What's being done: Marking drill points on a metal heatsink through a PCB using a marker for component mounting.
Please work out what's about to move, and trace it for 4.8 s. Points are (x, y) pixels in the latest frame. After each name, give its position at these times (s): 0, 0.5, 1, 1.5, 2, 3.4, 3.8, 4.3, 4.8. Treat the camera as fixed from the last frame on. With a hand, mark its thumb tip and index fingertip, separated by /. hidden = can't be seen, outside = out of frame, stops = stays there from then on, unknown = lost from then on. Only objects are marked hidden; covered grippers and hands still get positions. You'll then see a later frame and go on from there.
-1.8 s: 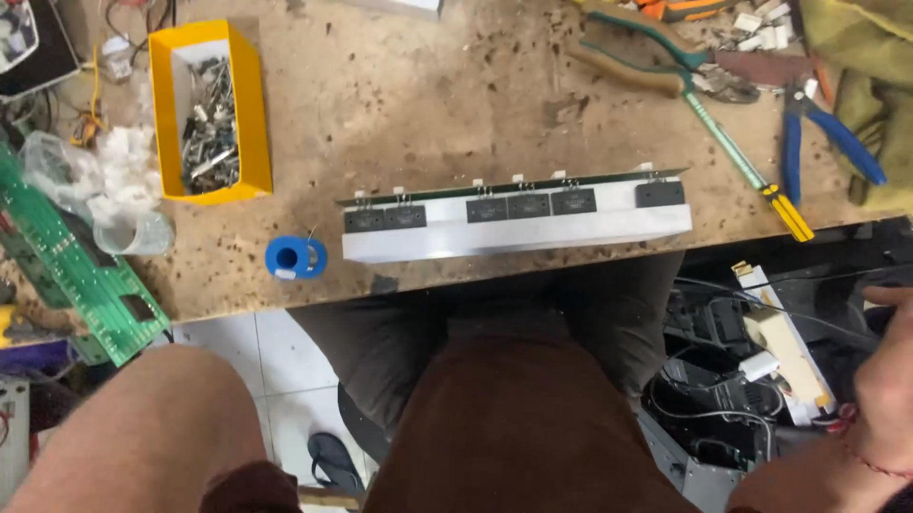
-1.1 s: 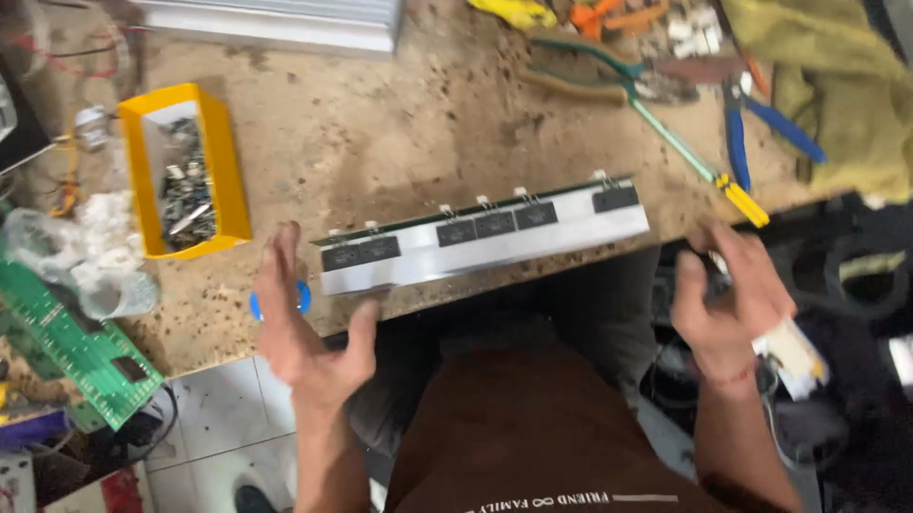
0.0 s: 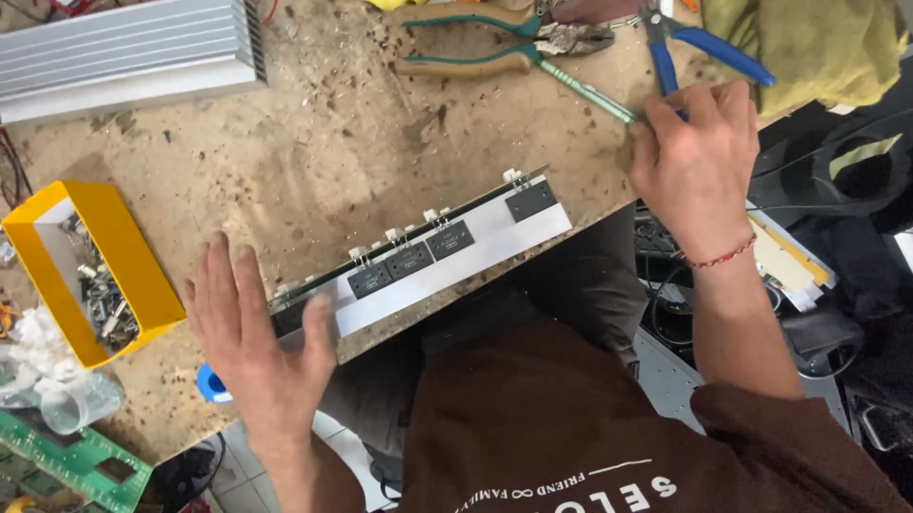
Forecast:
green circuit board on aluminium heatsink bar: (411, 269) (410, 269) (408, 288) (412, 297) (414, 293) (410, 294) (407, 290) stops
green marker pen: (592, 94) (594, 81) (583, 78) (586, 77) (672, 78) (642, 282) (627, 297) stops
yellow-handled screwdriver: (668, 144) (678, 149) (687, 154) hidden hidden (652, 106) stops
left hand: (315, 299)/(232, 261) (437, 294)/(396, 253) (498, 274)/(474, 216) (461, 283)/(539, 241) (474, 290)/(543, 243) (501, 272)/(543, 241) (510, 268)/(543, 239) stops
right hand: (643, 112)/(643, 107) (609, 89)/(613, 98) (606, 92)/(613, 87) (637, 90)/(619, 91) (702, 66)/(668, 60) (581, 266)/(588, 241) (564, 264)/(576, 249) (568, 257)/(578, 243) (568, 256)/(577, 247)

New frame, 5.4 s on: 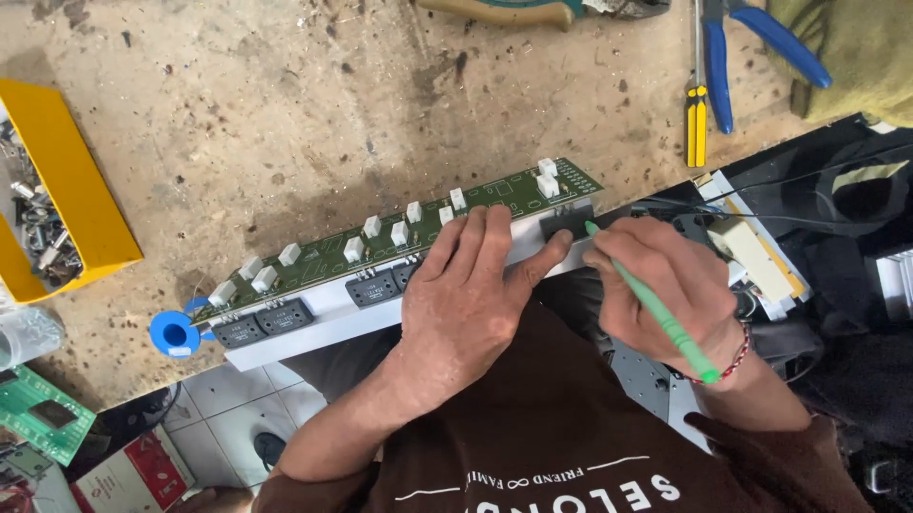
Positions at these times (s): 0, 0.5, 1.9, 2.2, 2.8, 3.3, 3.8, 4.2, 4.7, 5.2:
green circuit board on aluminium heatsink bar: (402, 262) (425, 257) (417, 254) (415, 248) (417, 250) (421, 253) (430, 251) (430, 250) (424, 252) (415, 258)
green marker pen: (652, 301) (766, 294) (656, 298) (652, 299) (654, 312) (655, 289) (739, 314) (693, 292) (665, 314) (672, 301)
left hand: (523, 257)/(563, 225) (485, 257)/(571, 232) (497, 257)/(571, 225) (499, 254)/(572, 223) (493, 251)/(571, 221) (490, 255)/(573, 225) (484, 262)/(574, 227) (491, 260)/(572, 228) (491, 260)/(574, 228) (526, 265)/(570, 225)
right hand: (596, 244)/(605, 234) (679, 258)/(664, 250) (610, 236)/(606, 232) (618, 233)/(609, 234) (620, 226)/(603, 236) (617, 223)/(612, 230) (644, 243)/(654, 243) (618, 233)/(625, 232) (618, 236)/(614, 238) (626, 225)/(607, 238)

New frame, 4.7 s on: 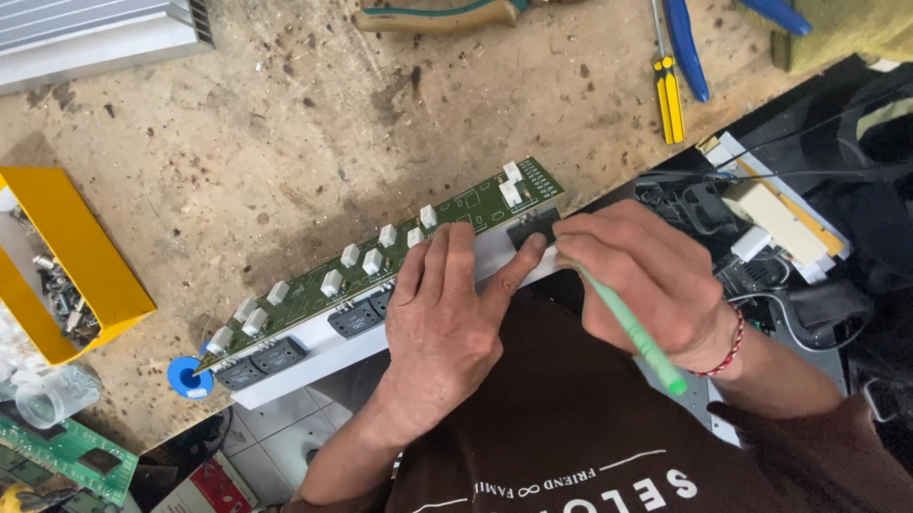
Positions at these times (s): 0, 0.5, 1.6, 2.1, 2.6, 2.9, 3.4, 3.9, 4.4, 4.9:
green circuit board on aluminium heatsink bar: (388, 281) (385, 285) (380, 286) (395, 276) (393, 276) (388, 281) (388, 282) (383, 287) (375, 289) (370, 289)
green marker pen: (628, 318) (633, 304) (635, 296) (753, 272) (695, 292) (678, 291) (669, 295) (641, 301) (578, 334) (571, 322)
left hand: (458, 278)/(535, 235) (494, 278)/(530, 233) (491, 270)/(528, 234) (463, 274)/(539, 236) (457, 276)/(539, 236) (472, 276)/(536, 235) (472, 270)/(513, 248) (504, 266)/(513, 251) (504, 266)/(505, 247) (502, 275)/(508, 251)
right hand: (571, 241)/(566, 244) (578, 229)/(560, 245) (565, 220)/(559, 233) (651, 216)/(668, 225) (581, 238)/(593, 240) (565, 252)/(576, 246) (556, 254)/(568, 249) (532, 269)/(544, 259) (528, 262)/(518, 266) (517, 270)/(520, 270)

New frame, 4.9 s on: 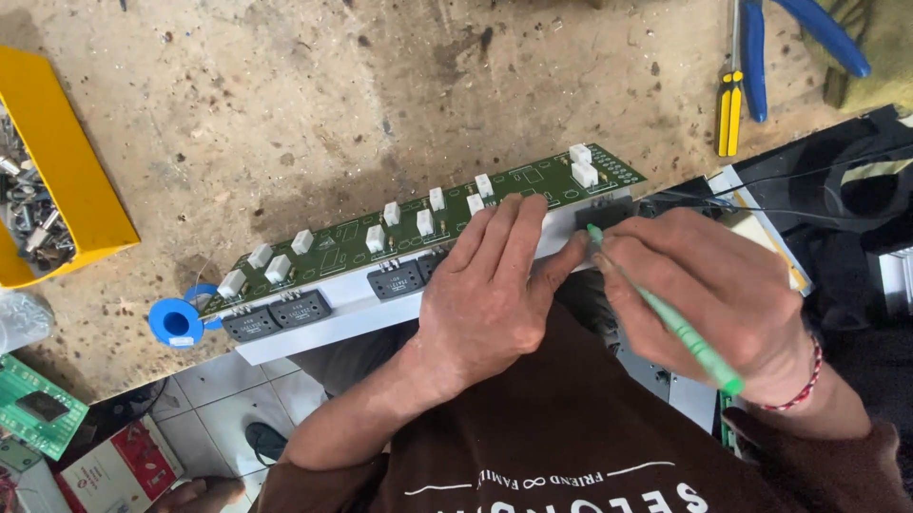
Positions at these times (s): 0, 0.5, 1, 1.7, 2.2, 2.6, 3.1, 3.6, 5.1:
green circuit board on aluminium heatsink bar: (425, 249) (427, 255) (426, 254) (424, 251) (428, 251) (439, 250) (460, 242) (444, 247) (438, 245)
green marker pen: (663, 308) (666, 304) (660, 305) (654, 302) (666, 298) (763, 307) (727, 309) (655, 344) (675, 306)
left hand: (571, 254)/(583, 231) (584, 249)/(561, 236) (583, 248)/(556, 245) (579, 249)/(559, 237) (583, 245)/(556, 248) (578, 249)/(571, 242) (563, 249)/(600, 229) (581, 246)/(579, 235) (586, 246)/(571, 239)
right hand: (607, 249)/(614, 248) (603, 243)/(609, 248) (610, 240)/(613, 246) (609, 238)/(608, 245) (612, 234)/(611, 241) (646, 239)/(656, 241) (646, 247)/(654, 249) (612, 257)/(613, 256) (610, 252)/(623, 253)

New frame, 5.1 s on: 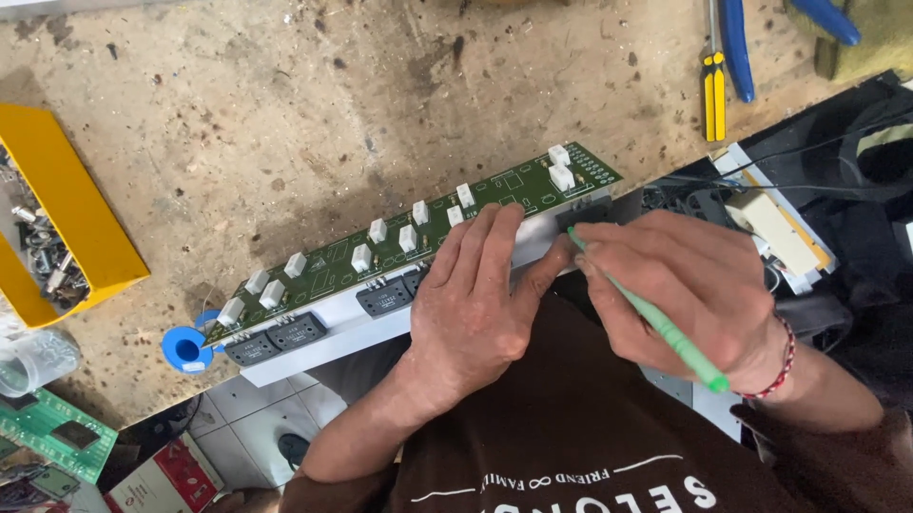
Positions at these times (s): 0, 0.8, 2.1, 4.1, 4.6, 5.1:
green circuit board on aluminium heatsink bar: (417, 261) (419, 261) (433, 256) (449, 249) (436, 257) (423, 264)
green marker pen: (648, 308) (648, 305) (695, 299) hidden (755, 290) (656, 316)
left hand: (563, 250)/(547, 244) (562, 250)/(546, 245) (553, 249)/(563, 229) (533, 257)/(580, 235) (548, 243)/(571, 230) (566, 253)/(565, 234)
right hand: (581, 257)/(592, 257) (584, 255)/(594, 253) (603, 256)/(620, 242) unknown

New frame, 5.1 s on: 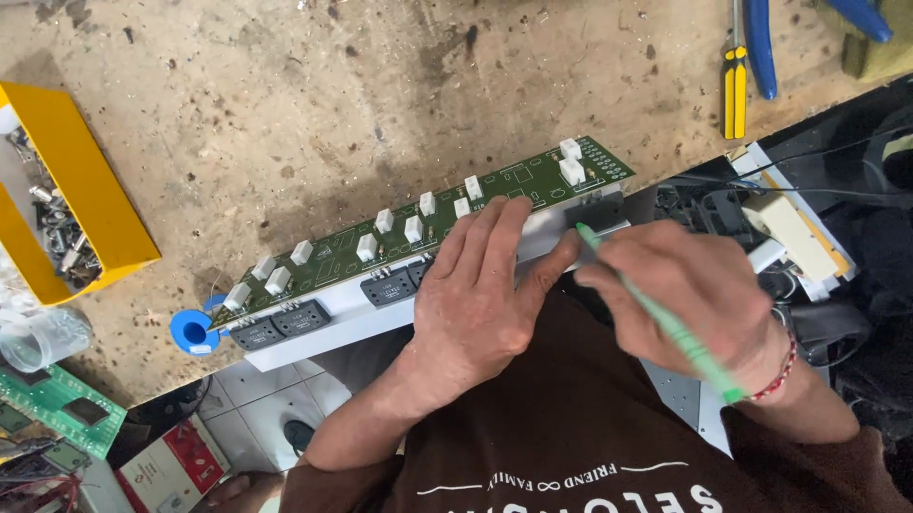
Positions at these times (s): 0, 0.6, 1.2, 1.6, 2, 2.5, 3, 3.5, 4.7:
green circuit board on aluminium heatsink bar: (425, 252) (422, 253) (438, 251) (438, 249) (434, 252) (436, 258) (427, 263) (417, 268) (407, 266)
green marker pen: (659, 312) (657, 296) (767, 274) (688, 300) (809, 294) (653, 224) (648, 221) (687, 237) (555, 346)
left hand: (570, 246)/(570, 226) (568, 242)/(540, 244) (554, 246)/(577, 225) (558, 243)/(575, 225) (546, 244)/(577, 228) (548, 254)/(577, 236) (514, 284)/(507, 244) (472, 273)/(477, 262) (464, 281)/(493, 261)
right hand: (588, 286)/(607, 242) (582, 257)/(604, 240) (674, 236)/(683, 219) (615, 247)/(650, 240) (701, 244)/(691, 245) (601, 203)/(637, 170) (597, 202)/(639, 170) (630, 224)/(678, 188) (504, 291)/(507, 280)

